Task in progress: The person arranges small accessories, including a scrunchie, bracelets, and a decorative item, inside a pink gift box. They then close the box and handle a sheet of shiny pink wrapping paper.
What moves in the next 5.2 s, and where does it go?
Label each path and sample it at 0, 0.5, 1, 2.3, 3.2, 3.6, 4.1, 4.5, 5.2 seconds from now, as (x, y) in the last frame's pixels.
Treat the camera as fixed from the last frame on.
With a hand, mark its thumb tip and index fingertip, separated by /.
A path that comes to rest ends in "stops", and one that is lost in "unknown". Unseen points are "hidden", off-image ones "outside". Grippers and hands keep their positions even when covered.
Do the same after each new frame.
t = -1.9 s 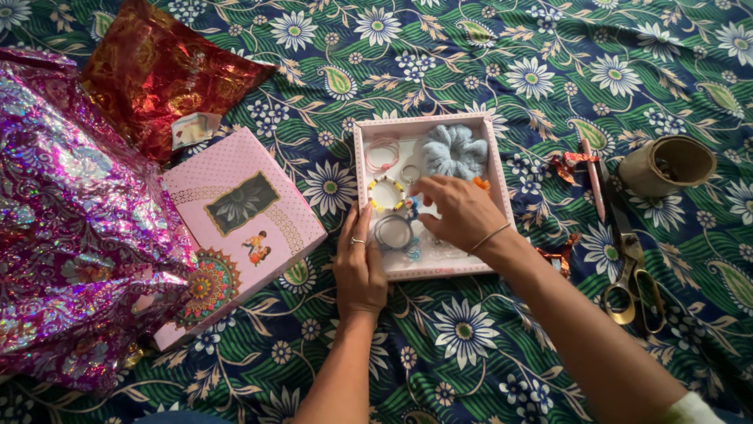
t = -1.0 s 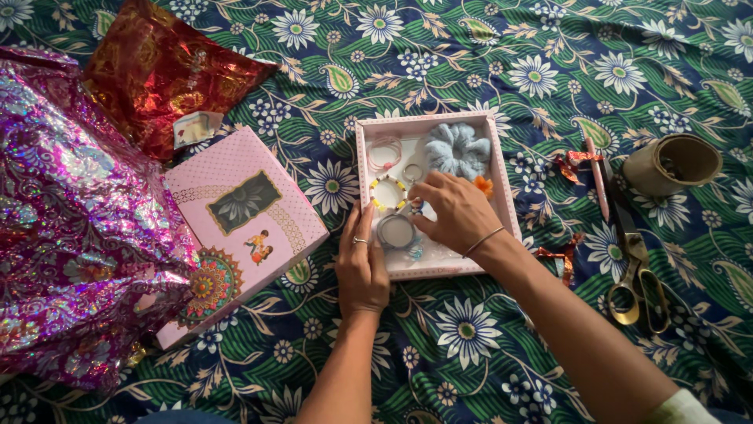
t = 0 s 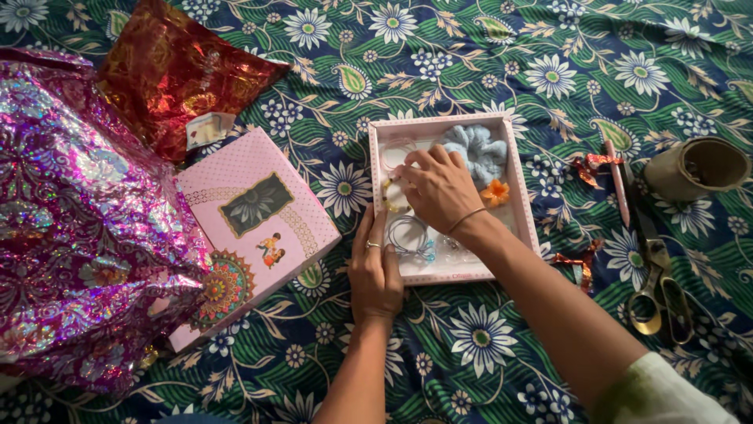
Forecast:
packet of silver earrings: (454, 240) (454, 240) (454, 240) (454, 240) (475, 243) (475, 246) hidden hidden hidden
right hand: (408, 190)/(400, 176) (396, 186)/(397, 163) (390, 187)/(386, 167) (420, 267)/(422, 261) (482, 261)/(484, 224) (483, 267)/(486, 234) (425, 229)/(449, 216) (419, 223)/(443, 220) (418, 226)/(442, 225)

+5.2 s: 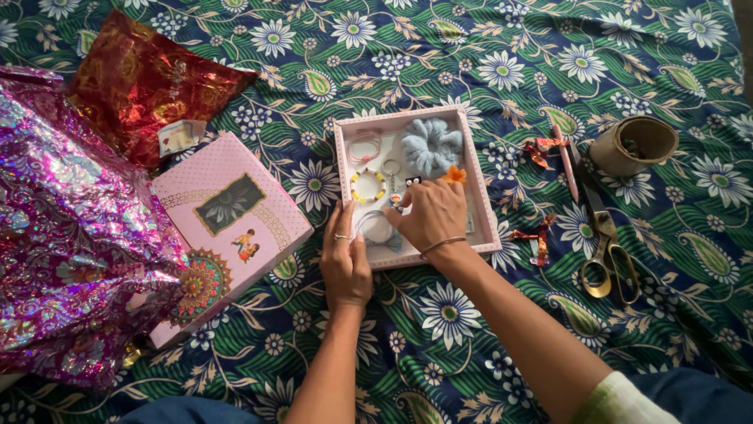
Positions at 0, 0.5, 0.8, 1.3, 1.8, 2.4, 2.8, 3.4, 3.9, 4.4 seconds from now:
right hand: (384, 212)/(406, 210) (421, 179)/(422, 178) (417, 186)/(415, 177) (409, 189)/(408, 182) (408, 191)/(407, 183) (462, 178)/(457, 168) (456, 186)/(455, 173) (436, 173)/(437, 155) (409, 190)/(416, 163) (421, 171)/(436, 147)

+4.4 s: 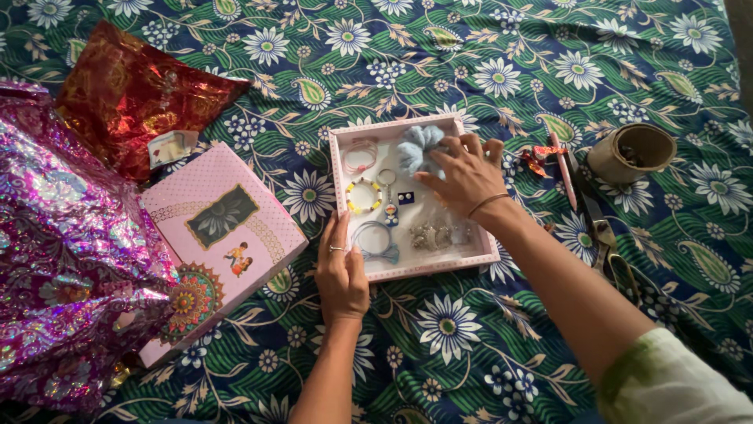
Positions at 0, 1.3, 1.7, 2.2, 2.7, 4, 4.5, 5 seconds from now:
pink gift box base: (411, 198) (400, 198) (398, 197) (396, 196) (398, 200) (438, 342) stops
left hand: (351, 247)/(343, 211) (352, 248)/(342, 211) (353, 247)/(342, 209) (353, 249)/(344, 211) (352, 248)/(344, 211) (306, 224)/(303, 209) (228, 250)/(215, 226) (201, 251)/(178, 232)
right hand: (419, 181)/(433, 157) (394, 189)/(391, 178) (394, 185)/(389, 173) (397, 180)/(388, 170) (410, 173)/(399, 163) (422, 209)/(420, 200) (304, 231)/(300, 222) (278, 240)/(304, 210)

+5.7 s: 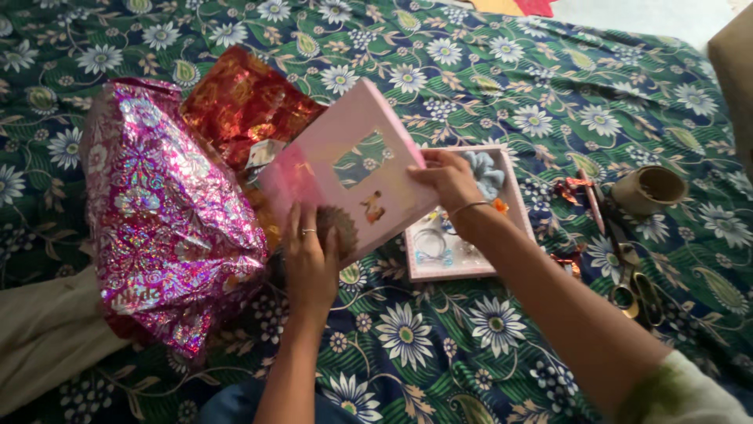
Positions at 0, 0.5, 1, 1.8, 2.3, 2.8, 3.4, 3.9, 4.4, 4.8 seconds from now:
pink box lid with window: (341, 183) (440, 186) (484, 151) (505, 191) (474, 193) (462, 203) (464, 205) (460, 207) (458, 208) (465, 213)
pink gift box base: (468, 224) (468, 224) (468, 224) (468, 224) (468, 224) (468, 224) (468, 224) (479, 273) (479, 274) (473, 281)
left hand: (333, 230)/(309, 203) (374, 200)/(347, 185) (427, 189)/(383, 173) (439, 197)/(423, 191) (416, 213)/(399, 204) (408, 214)/(393, 208) (411, 219)/(395, 204) (411, 225)/(392, 210) (411, 228)/(393, 203) (414, 225)/(398, 196)
right hand: (412, 168)/(412, 156) (534, 175)/(516, 159) (584, 183)/(567, 181) (576, 193)/(564, 170) (541, 207)/(536, 189) (520, 214)/(515, 198) (522, 212)/(515, 198) (520, 218)/(514, 204) (510, 220)/(511, 202) (514, 218)/(508, 219)

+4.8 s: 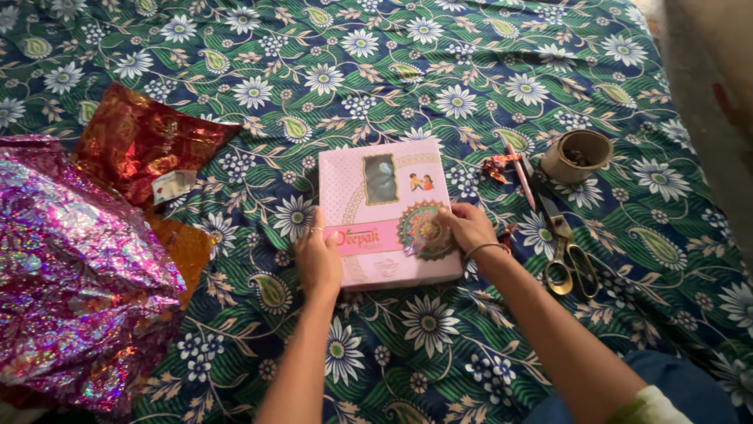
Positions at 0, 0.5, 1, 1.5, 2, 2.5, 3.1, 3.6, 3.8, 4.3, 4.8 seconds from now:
pink gift box base: (394, 286) (389, 311) hidden hidden hidden hidden hidden hidden hidden hidden hidden
red foil scrap: (507, 237) (507, 237) (507, 237) hidden hidden hidden hidden hidden hidden hidden (487, 240)
left hand: (337, 236)/(315, 210) (345, 242)/(285, 238) (388, 261)/(318, 234) (380, 257)/(317, 217) (350, 238)/(339, 235) (324, 225)/(322, 223) (297, 244)/(288, 246) (281, 242)/(289, 236) (285, 234)/(267, 228) (324, 223)/(294, 206) (362, 241)/(328, 209)
right hand: (440, 210)/(437, 211) (441, 235)/(441, 237) (408, 254)/(413, 267) (449, 220)/(467, 198) (448, 226)/(470, 209) (448, 226)/(469, 210) (448, 226)/(470, 210) (448, 228)/(469, 210) (448, 227)/(469, 209) (455, 229)/(469, 225) (484, 260)/(478, 242)

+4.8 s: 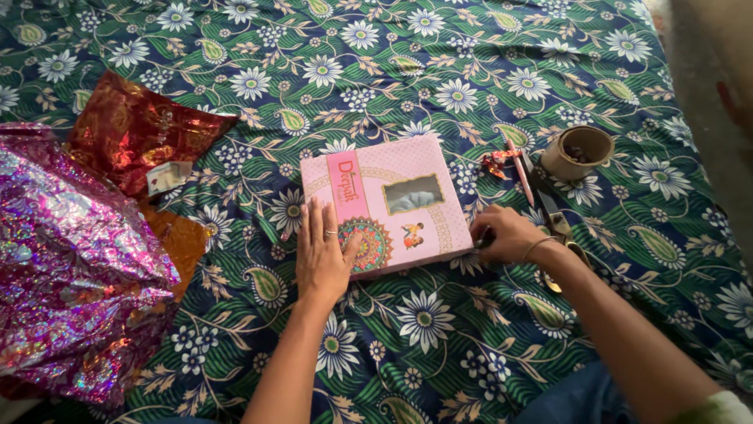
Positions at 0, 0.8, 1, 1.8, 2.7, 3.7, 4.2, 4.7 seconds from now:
pink box lid with window: (386, 206) (381, 206) (383, 203) (376, 208) (380, 212) (380, 211) (387, 214) (416, 193)
red foil scrap: (487, 236) (514, 235) stops
left hand: (360, 236)/(326, 204) (361, 237)/(326, 204) (360, 234)/(326, 202) (356, 235)/(322, 201) (364, 243)/(306, 210) (351, 286)/(305, 236) (339, 266)/(304, 243) (366, 223)/(361, 211)
right hand: (483, 256)/(477, 238) (405, 229)/(410, 190) (380, 224)/(399, 175) (380, 169)/(407, 130) (418, 251)/(462, 202) (434, 265)/(454, 208) (450, 227)/(444, 224) (495, 193)/(482, 186)

